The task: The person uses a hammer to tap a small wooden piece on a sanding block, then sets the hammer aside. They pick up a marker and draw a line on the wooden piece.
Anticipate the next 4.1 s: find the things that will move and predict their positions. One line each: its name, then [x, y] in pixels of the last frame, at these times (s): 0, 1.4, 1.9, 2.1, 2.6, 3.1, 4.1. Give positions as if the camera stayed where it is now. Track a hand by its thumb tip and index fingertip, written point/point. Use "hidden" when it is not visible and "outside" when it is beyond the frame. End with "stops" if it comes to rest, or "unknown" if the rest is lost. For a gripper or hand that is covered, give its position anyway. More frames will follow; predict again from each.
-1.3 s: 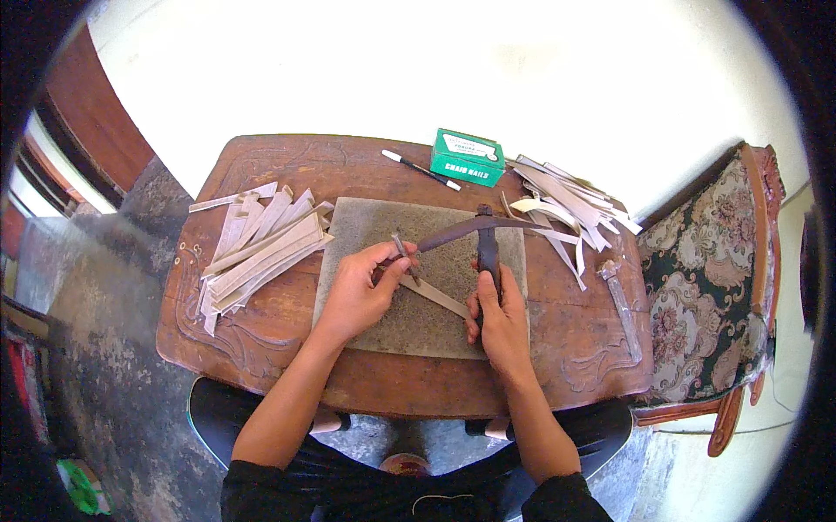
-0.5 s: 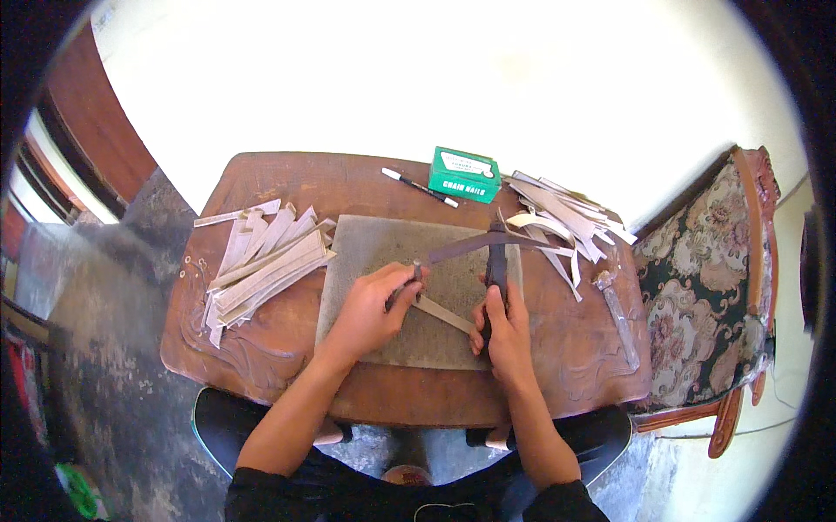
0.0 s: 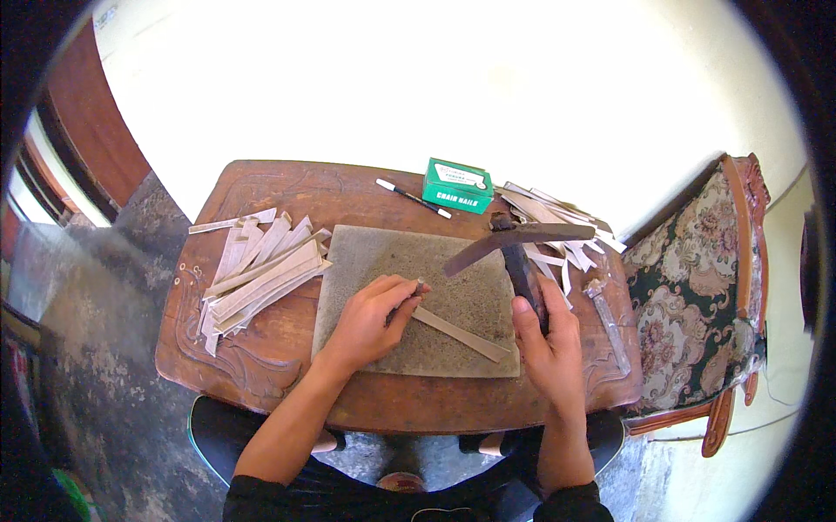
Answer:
dark-handled hammer: [517, 264] [472, 272] [498, 263] [491, 263] [481, 273] [481, 273] [494, 271]
small metal punch: [419, 290] [418, 293] [420, 291] [416, 290] [400, 280] [404, 284] [419, 290]
left hand: [414, 302]/[421, 289] [415, 302]/[420, 293] [415, 303]/[421, 294] [411, 302]/[419, 293] [402, 286]/[409, 279] [403, 289]/[409, 287] [419, 302]/[423, 293]
right hand: [516, 299]/[520, 282] [481, 313]/[490, 282] [498, 303]/[507, 276] [492, 299]/[495, 281] [478, 293]/[464, 293] [478, 293]/[463, 293] [491, 293]/[476, 289]

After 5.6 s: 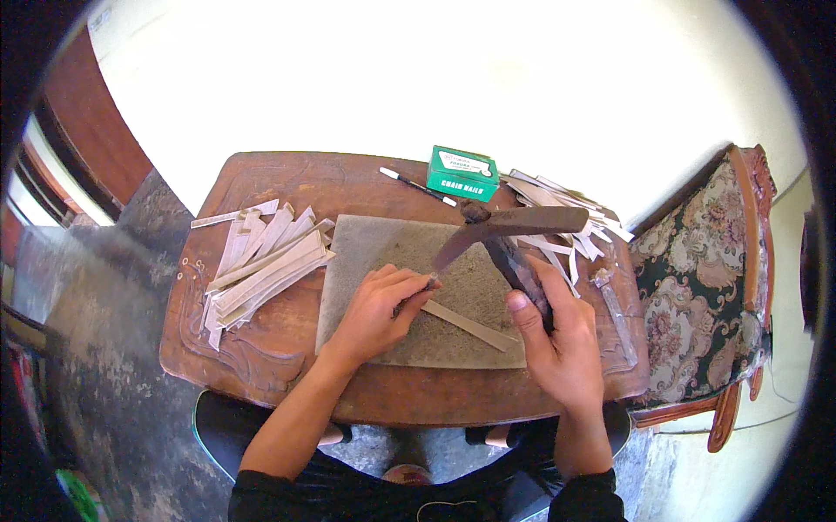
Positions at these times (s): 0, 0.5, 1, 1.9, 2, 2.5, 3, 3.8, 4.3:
dark-handled hammer: [507, 257] [502, 256] [490, 261] stops
right hand: [504, 300]/[513, 269] [506, 303]/[516, 268] [499, 300]/[504, 275] [491, 282]/[474, 282] [491, 281]/[473, 283] [490, 283]/[472, 278] [495, 283]/[480, 277] [501, 302]/[511, 269] [506, 305]/[515, 271]

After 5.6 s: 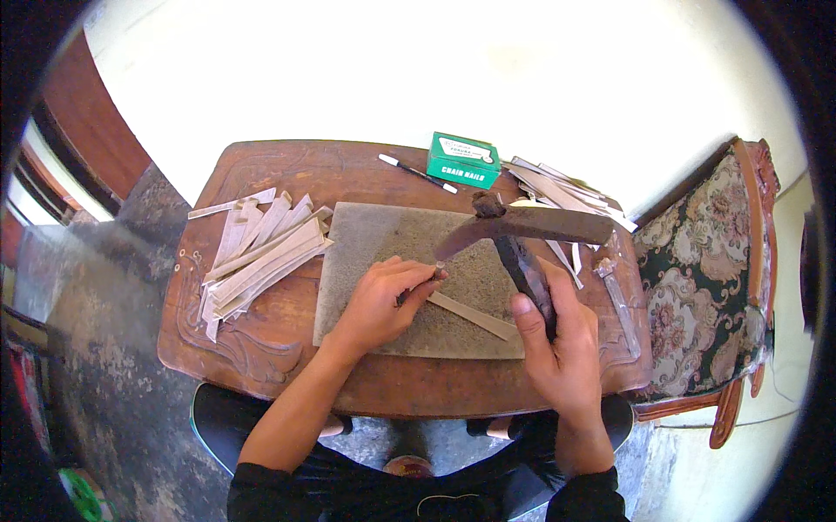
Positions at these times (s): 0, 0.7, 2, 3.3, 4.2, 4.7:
dark-handled hammer: [515, 258] [503, 246] [495, 251] [506, 260] [520, 258] [501, 249]
right hand: [511, 302]/[520, 264] [499, 273]/[486, 269] [490, 276]/[477, 269] [517, 303]/[525, 267] [521, 302]/[531, 265] [499, 272]/[485, 271]

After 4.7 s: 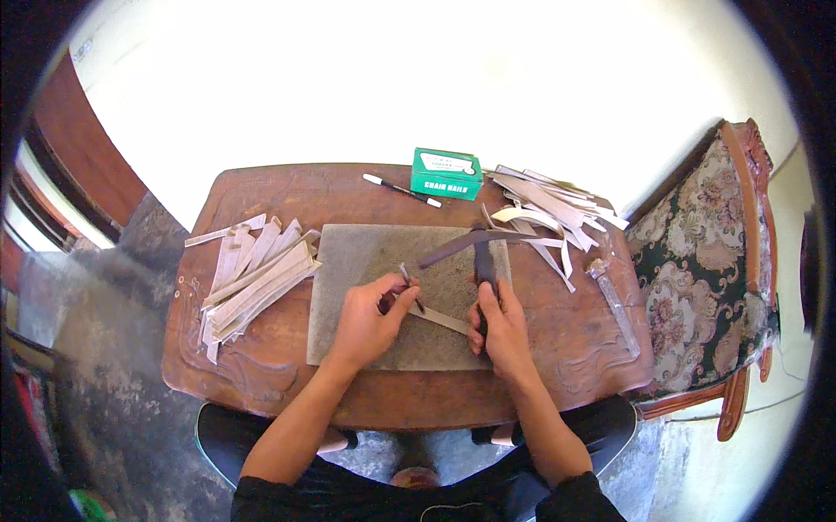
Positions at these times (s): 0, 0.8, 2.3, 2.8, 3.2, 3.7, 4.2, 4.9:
dark-handled hammer: [483, 260] [484, 262] [509, 272] [501, 277] [502, 271] [496, 272] [493, 261] [487, 262]
small metal punch: [411, 287] [417, 295] [437, 300] [435, 303] [435, 300] [433, 299] [415, 290] [428, 296]
left hand: [411, 296]/[411, 292] [417, 306]/[418, 298] [432, 316]/[433, 306] [431, 315]/[433, 304] [432, 312]/[433, 301] [432, 312]/[433, 302] [419, 295]/[417, 292] [431, 311]/[428, 301]
right hand: [483, 284]/[470, 283] [482, 284]/[468, 280] [512, 319]/[519, 287] [511, 319]/[519, 284] [509, 313]/[518, 280] [508, 308]/[513, 284] [490, 283]/[476, 280] [485, 286]/[472, 280]

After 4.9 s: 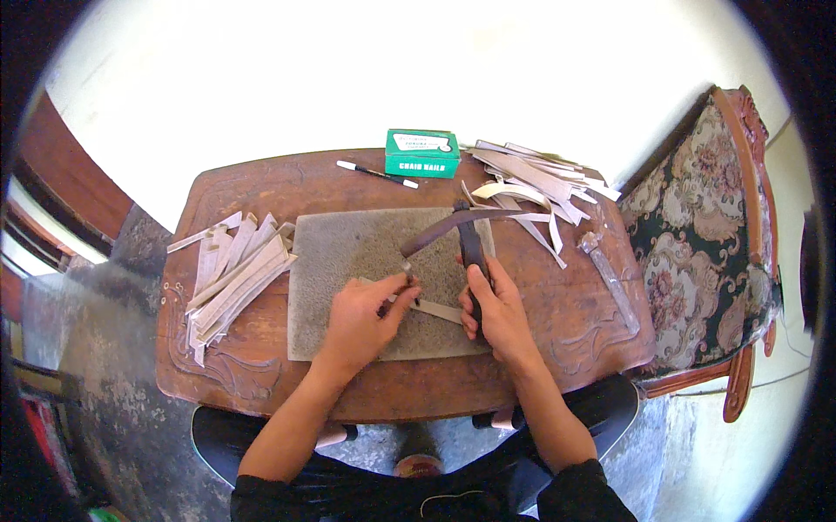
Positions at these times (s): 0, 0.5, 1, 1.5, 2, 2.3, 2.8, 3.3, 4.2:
dark-handled hammer: [470, 241] [475, 240] [486, 259] [473, 265] [474, 267] [479, 263] [485, 235] [469, 241] [469, 241]
small metal punch: [410, 281] [423, 286] [424, 287] [424, 288] [423, 287] [425, 288] [404, 279] [406, 285] [426, 290]
right hand: [469, 267]/[456, 262] [476, 267]/[467, 259] [499, 301]/[505, 261] [491, 308]/[500, 267] [496, 307]/[503, 266] [496, 302]/[504, 263] [483, 267]/[471, 263] [469, 265]/[457, 269] [470, 266]/[458, 262]

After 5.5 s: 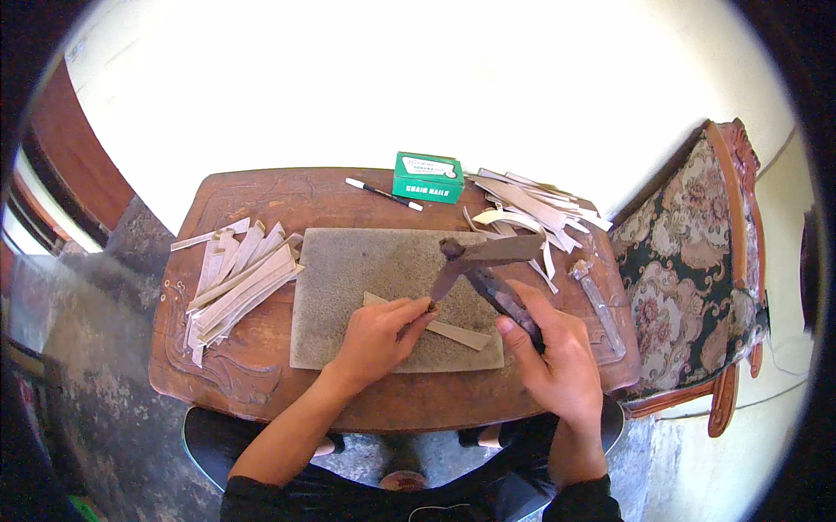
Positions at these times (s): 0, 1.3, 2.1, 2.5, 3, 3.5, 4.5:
dark-handled hammer: [487, 284] [480, 263] [472, 263] [472, 265] [505, 266] [511, 284] [492, 280]
small metal punch: [431, 307] [410, 299] [427, 308] [431, 310] [437, 313] [439, 308] [431, 311]
left hand: [428, 319]/[429, 307] [415, 305]/[413, 304] [432, 319]/[425, 312] stops
right hand: [504, 322]/[513, 287] [479, 283]/[463, 281] [472, 284]/[458, 283] [471, 287]/[459, 287] [516, 304]/[518, 277] [517, 327]/[526, 289] [504, 318]/[510, 293]

